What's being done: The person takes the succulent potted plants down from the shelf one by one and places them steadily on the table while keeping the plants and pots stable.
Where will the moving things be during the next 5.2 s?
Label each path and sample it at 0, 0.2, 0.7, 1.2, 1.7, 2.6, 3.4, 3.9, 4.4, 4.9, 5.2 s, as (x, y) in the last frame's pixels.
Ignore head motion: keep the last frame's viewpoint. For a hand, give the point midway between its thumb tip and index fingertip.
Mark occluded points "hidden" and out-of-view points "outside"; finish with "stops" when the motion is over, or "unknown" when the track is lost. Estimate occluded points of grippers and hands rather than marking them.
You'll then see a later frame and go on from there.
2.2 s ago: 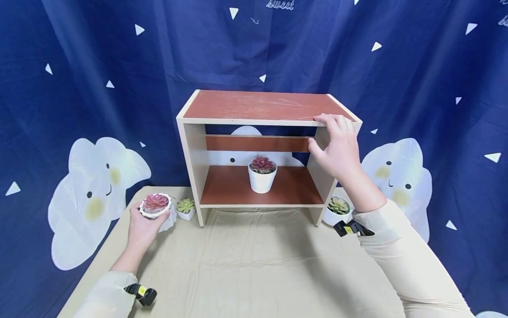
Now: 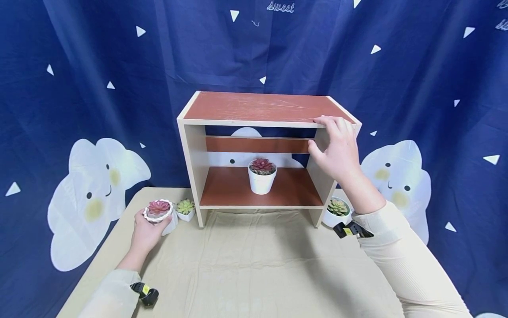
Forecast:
left hand: (153, 216) (152, 216) (149, 217) (150, 215) (154, 211) (156, 201) (174, 186) (189, 172) (197, 158) (203, 146) (210, 139)

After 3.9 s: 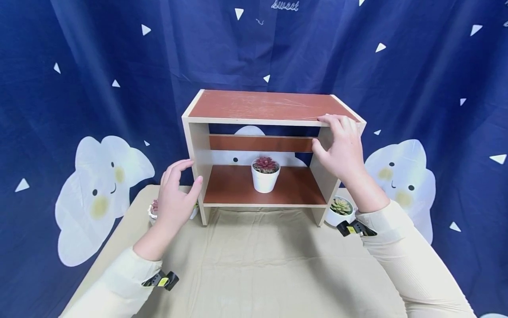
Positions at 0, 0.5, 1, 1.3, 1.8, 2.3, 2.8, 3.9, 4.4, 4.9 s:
left hand: (194, 170) (201, 157) (207, 144) (214, 138) (220, 127) (226, 120) stops

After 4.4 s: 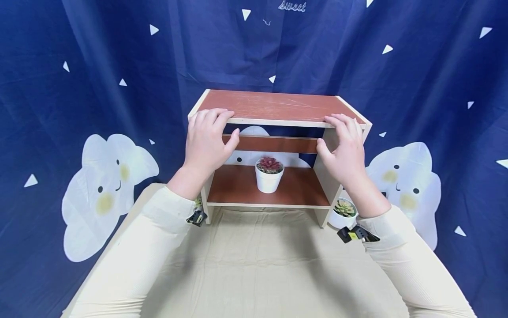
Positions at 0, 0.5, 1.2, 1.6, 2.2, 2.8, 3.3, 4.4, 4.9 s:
right hand: (322, 127) (323, 129) (323, 137) (319, 144) (310, 150) (302, 155) (295, 160) (283, 167) (279, 167)

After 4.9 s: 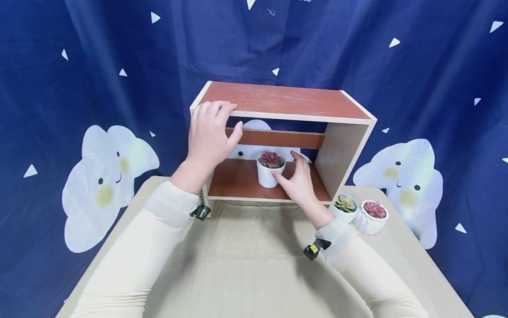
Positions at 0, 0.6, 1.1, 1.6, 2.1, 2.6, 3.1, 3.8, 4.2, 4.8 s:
red succulent in smooth white pot: (271, 169) (271, 169) (271, 169) (271, 169) (271, 169) (271, 168) (271, 169) (273, 170) (278, 172) (283, 175)
right hand: (282, 162) (279, 162) (277, 163) (275, 162) (273, 163) (272, 164) (272, 165) (275, 165) (279, 167) (284, 170)

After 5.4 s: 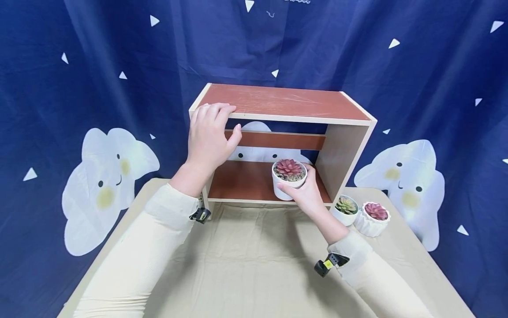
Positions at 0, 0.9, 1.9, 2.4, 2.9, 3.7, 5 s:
red succulent in smooth white pot: (288, 178) (315, 186) (341, 204) (353, 208) (367, 213) (369, 225) (363, 232)
right hand: (289, 174) (317, 183) (344, 200) (357, 205) (368, 211) (375, 224) (367, 231)

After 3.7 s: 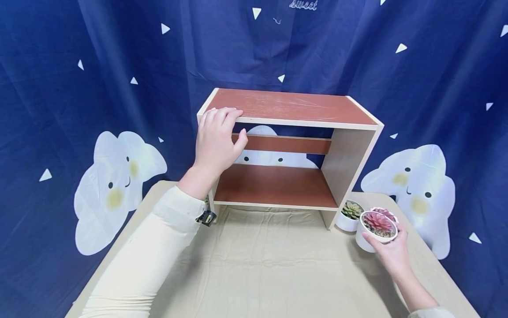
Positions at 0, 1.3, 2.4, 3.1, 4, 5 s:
red succulent in smooth white pot: (376, 231) (370, 237) stops
right hand: (382, 229) (374, 236) (375, 238) (381, 235) (388, 219) (374, 201)

